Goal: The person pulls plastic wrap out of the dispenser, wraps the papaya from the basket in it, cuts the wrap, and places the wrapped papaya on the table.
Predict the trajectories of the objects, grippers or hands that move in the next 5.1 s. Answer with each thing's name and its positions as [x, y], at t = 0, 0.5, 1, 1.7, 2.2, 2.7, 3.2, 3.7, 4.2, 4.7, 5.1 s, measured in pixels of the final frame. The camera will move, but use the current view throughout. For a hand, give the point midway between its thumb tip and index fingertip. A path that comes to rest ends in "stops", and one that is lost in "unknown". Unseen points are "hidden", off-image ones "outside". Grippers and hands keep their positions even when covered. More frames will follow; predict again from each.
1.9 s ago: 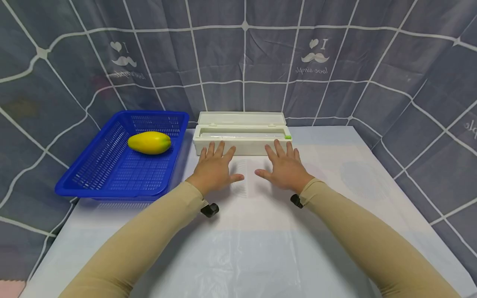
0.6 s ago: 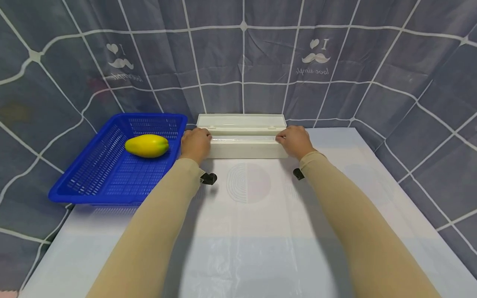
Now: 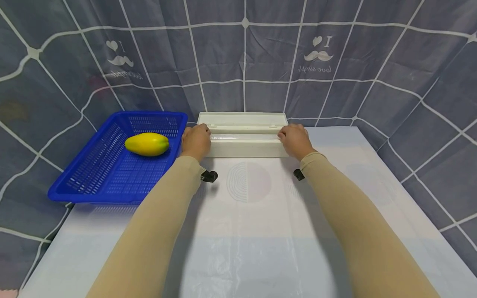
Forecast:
clear plastic wrap sheet: [244, 136] [244, 133] [245, 132] [245, 133] [245, 132] [245, 132] [244, 132] [246, 132] [245, 131] [246, 129] [248, 126]
left hand: [205, 132] [205, 128] [205, 123] [205, 126] [203, 124] [201, 124] [199, 123] [198, 123] [195, 122] [194, 115] [192, 108]
right hand: [276, 135] [278, 130] [279, 126] [280, 131] [283, 127] [285, 126] [288, 126] [292, 126] [296, 126] [301, 120] [304, 113]

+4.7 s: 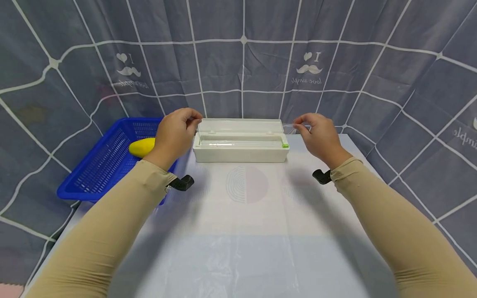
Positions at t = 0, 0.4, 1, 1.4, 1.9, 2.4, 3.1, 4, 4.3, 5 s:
clear plastic wrap sheet: [244, 132] [246, 129] [246, 125] [246, 122] [247, 119] [245, 120] [245, 146] [244, 180] [244, 184] [244, 188]
left hand: [197, 120] [196, 113] [192, 107] [191, 102] [191, 95] [184, 97] [183, 147] [201, 211] [204, 215] [207, 217]
right hand: [294, 125] [296, 119] [300, 111] [303, 106] [311, 102] [312, 107] [313, 151] [292, 212] [288, 213] [284, 215]

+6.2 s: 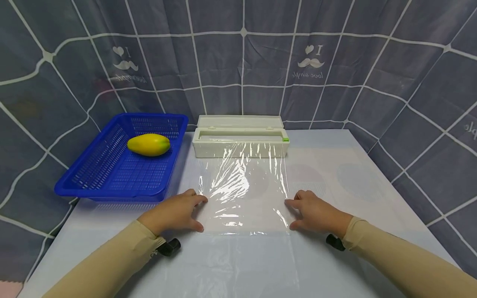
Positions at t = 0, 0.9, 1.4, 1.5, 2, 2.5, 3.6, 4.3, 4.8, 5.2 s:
yellow papaya: [148, 145] [148, 145] [148, 145] [148, 145] [148, 145] [154, 147] [154, 147] [148, 132] [147, 123] [164, 121]
left hand: [203, 217] [202, 214] [191, 174] [180, 159] [147, 137] [145, 144] [146, 152] [143, 136] [144, 126] [162, 125]

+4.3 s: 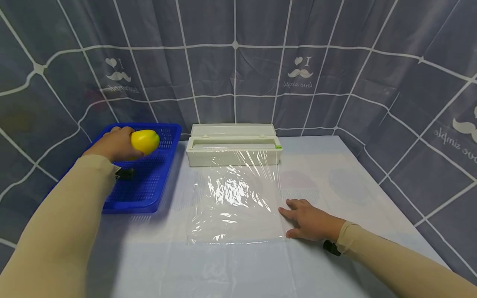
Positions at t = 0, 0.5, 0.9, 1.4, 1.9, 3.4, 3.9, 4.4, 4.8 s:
yellow papaya: [142, 142] [142, 134] [159, 132] [187, 142] [220, 160] [243, 189] stops
left hand: [135, 145] [137, 135] [155, 134] [183, 144] [217, 161] [241, 189] stops

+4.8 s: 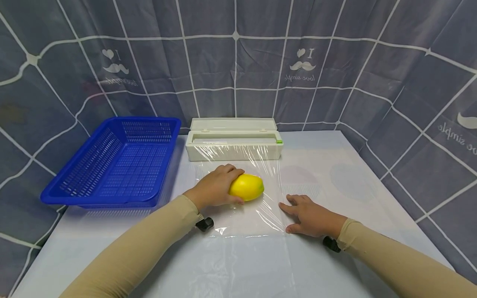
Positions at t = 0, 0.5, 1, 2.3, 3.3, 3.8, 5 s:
clear plastic wrap sheet: [238, 205] [238, 205] [238, 205] [238, 205] [238, 205] [237, 203] [236, 181]
left hand: [242, 187] [242, 188] [242, 188] [187, 236] [187, 232] [188, 229] [187, 214]

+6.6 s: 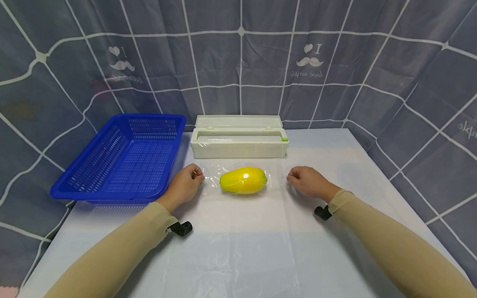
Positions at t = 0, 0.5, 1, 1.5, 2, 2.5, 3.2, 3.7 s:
left hand: [199, 177] [202, 178] [202, 176] [213, 175] [222, 187] [219, 185] [221, 182] [223, 185]
right hand: [287, 181] [286, 182] [286, 181] [286, 179] [289, 175] [288, 170] [261, 184] [260, 184]

